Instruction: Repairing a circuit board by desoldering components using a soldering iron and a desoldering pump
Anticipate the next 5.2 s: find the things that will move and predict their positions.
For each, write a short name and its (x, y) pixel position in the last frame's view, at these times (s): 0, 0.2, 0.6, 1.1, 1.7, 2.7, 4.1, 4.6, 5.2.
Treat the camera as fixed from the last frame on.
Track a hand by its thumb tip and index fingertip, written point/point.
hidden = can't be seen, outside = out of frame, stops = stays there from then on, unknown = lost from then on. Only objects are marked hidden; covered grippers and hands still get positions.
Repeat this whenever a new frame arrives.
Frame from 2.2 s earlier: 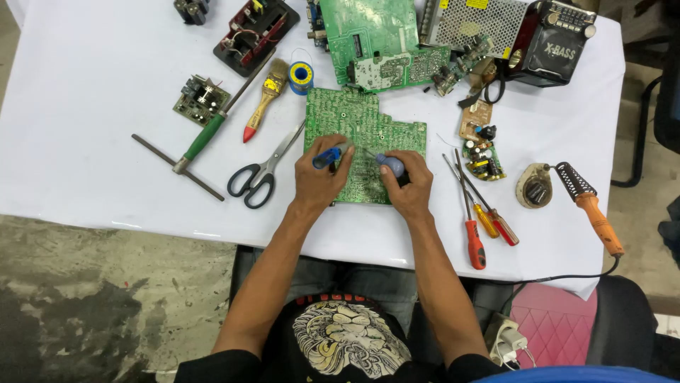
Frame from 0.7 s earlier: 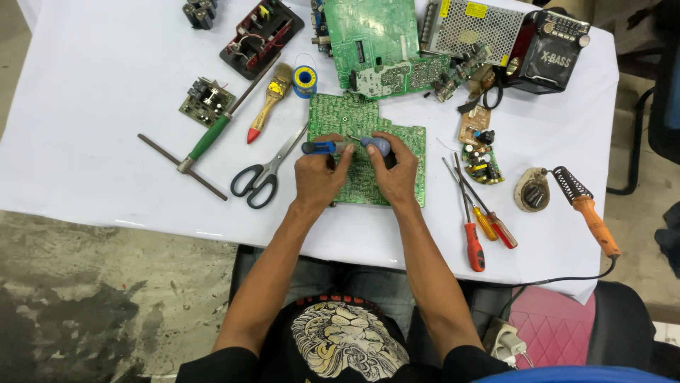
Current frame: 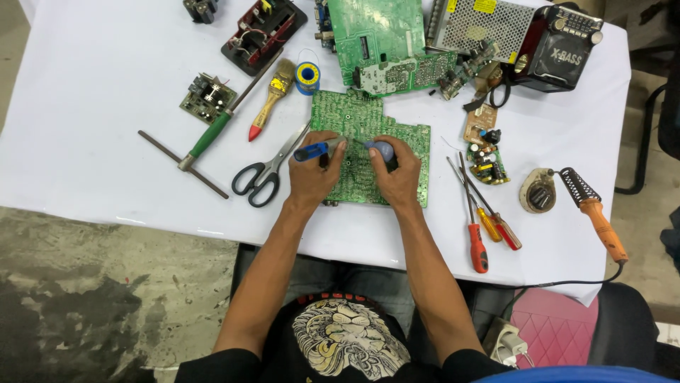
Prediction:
right hand: (372, 150)/(377, 138) (368, 149)/(374, 137) (369, 149)/(376, 136) (377, 149)/(383, 136) (376, 148)/(381, 139) (377, 152)/(378, 147) (380, 148)/(382, 144) (382, 148)/(388, 141) (380, 144)/(390, 129)

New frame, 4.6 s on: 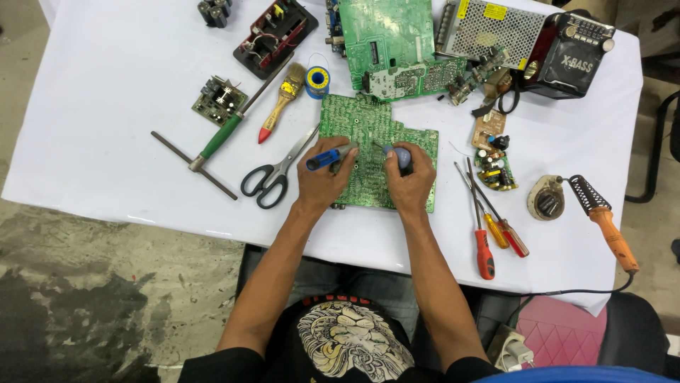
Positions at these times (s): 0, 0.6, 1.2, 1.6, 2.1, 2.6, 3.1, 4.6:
blue and grey desoldering pump: (329, 157) (328, 160) (343, 169) (329, 162) (336, 161) (331, 161) (332, 158) (365, 148)
blue-grey handled soldering iron: (398, 155) (398, 146) (383, 151) (389, 148) (386, 149) (397, 148) (396, 154) (411, 151)
left hand: (357, 149)/(350, 143) (348, 142)/(342, 134) (357, 150)/(353, 139) (351, 145)/(346, 134) (357, 148)/(353, 136) (355, 147)/(351, 139) (356, 147)/(352, 141) (381, 143)/(379, 129)
right hand: (390, 152)/(396, 145) (388, 148)/(398, 134) (371, 158)/(382, 138) (377, 154)/(389, 135) (375, 156)/(386, 137) (387, 150)/(396, 136) (388, 153)/(393, 144) (403, 151)/(411, 142)

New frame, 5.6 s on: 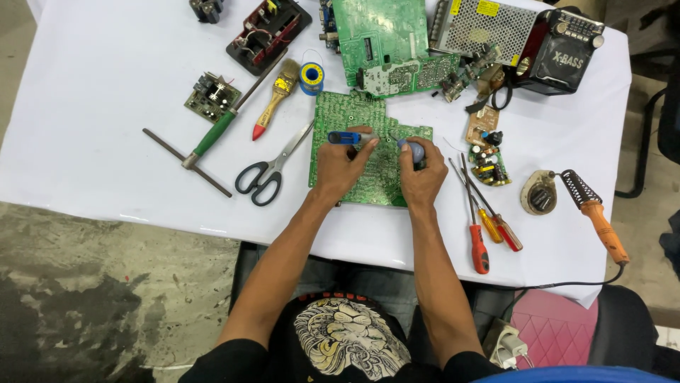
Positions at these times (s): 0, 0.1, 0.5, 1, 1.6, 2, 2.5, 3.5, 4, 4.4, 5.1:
blue and grey desoldering pump: (350, 138) (355, 138) (355, 140) (353, 141) (352, 137) (335, 133) (316, 128) (332, 126) (332, 128) (338, 128) (337, 129)
blue-grey handled soldering iron: (411, 149) (411, 147) (407, 151) (410, 153) (406, 151) (409, 147) (379, 129) (374, 129) (374, 128) (374, 128) (384, 127)
left hand: (374, 142)/(370, 132) (377, 144)/(374, 133) (375, 144)/(372, 135) (373, 140)/(369, 129) (373, 140)/(369, 131) (365, 137)/(356, 127) (344, 128)/(338, 117) (351, 116)/(345, 102) (352, 117)/(348, 105) (359, 123)/(355, 111) (357, 121)/(353, 109)
right hand: (405, 146)/(408, 140) (404, 146)/(408, 138) (399, 149)/(402, 142) (403, 149)/(406, 145) (400, 149)/(402, 143) (400, 147)/(406, 137) (368, 132)/(377, 119) (362, 133)/(373, 115) (363, 135)/(375, 115) (363, 135)/(374, 117) (375, 129)/(386, 114)

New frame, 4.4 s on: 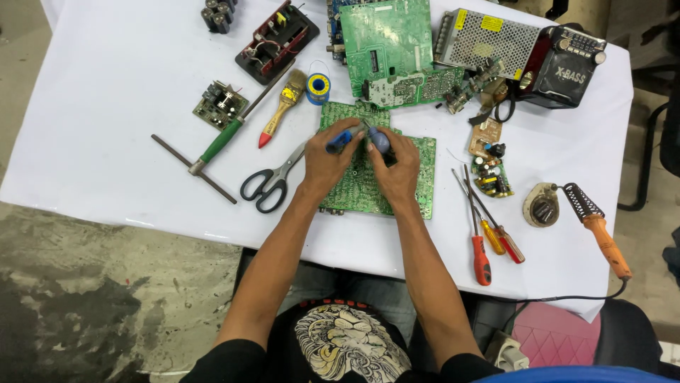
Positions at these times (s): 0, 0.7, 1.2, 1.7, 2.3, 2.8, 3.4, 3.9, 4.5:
blue and grey desoldering pump: (343, 138) (342, 139) (341, 135) (346, 142) (345, 141) (345, 139) (347, 142) (344, 140) (327, 130)
blue-grey handled soldering iron: (378, 138) (388, 138) stops
left hand: (363, 134)/(360, 121) (362, 132)/(359, 120) (364, 134)/(359, 123) (366, 133)/(365, 122) (366, 137)/(364, 126) (364, 134)/(362, 121) (366, 137)/(365, 125) (362, 133)/(359, 122) (350, 125)/(343, 117)
right hand: (367, 145)/(378, 127) (379, 140)/(390, 125) stops

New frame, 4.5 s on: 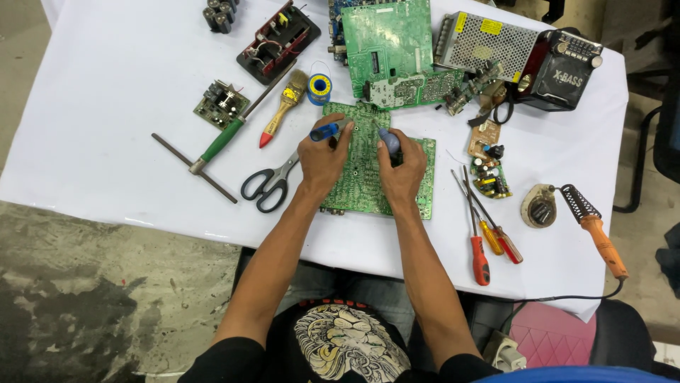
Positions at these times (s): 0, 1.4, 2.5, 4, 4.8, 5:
blue and grey desoldering pump: (328, 130) (325, 129) (335, 120) (345, 130) (342, 134) (343, 143)
left hand: (351, 125)/(344, 118) (348, 125)/(337, 118) (359, 126)/(343, 133) (363, 134)/(353, 128) (362, 136)/(354, 131) (363, 132)/(359, 127)
right hand: (378, 144)/(390, 131) (379, 146)/(388, 134) (372, 150)/(376, 139) (380, 144)/(391, 132) (380, 143)/(393, 131) (375, 144)/(386, 132)

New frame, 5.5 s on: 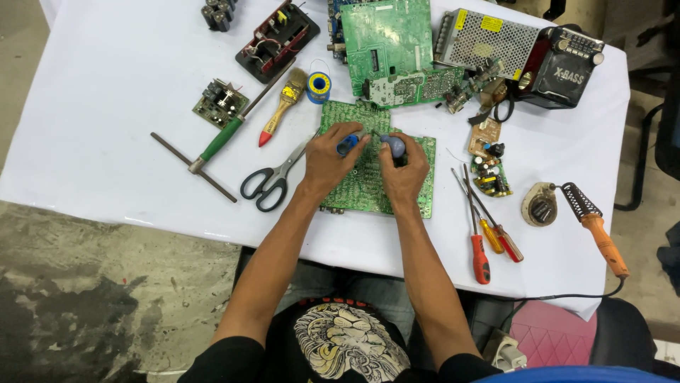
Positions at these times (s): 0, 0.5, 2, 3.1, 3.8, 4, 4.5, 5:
blue and grey desoldering pump: (348, 144) (342, 136) (343, 141) (343, 117) (343, 124) (339, 118) (342, 124) (347, 121)
left hand: (369, 137)/(362, 128) (364, 134)/(358, 127) (363, 130)/(358, 126) (361, 134)/(349, 145) stops
right hand: (383, 143)/(391, 134) (390, 144)/(396, 136) (374, 143)/(384, 130) (382, 146)/(381, 143) (383, 145)/(380, 145) (381, 147)/(379, 147) (383, 144)/(381, 140) (377, 145)/(379, 140)

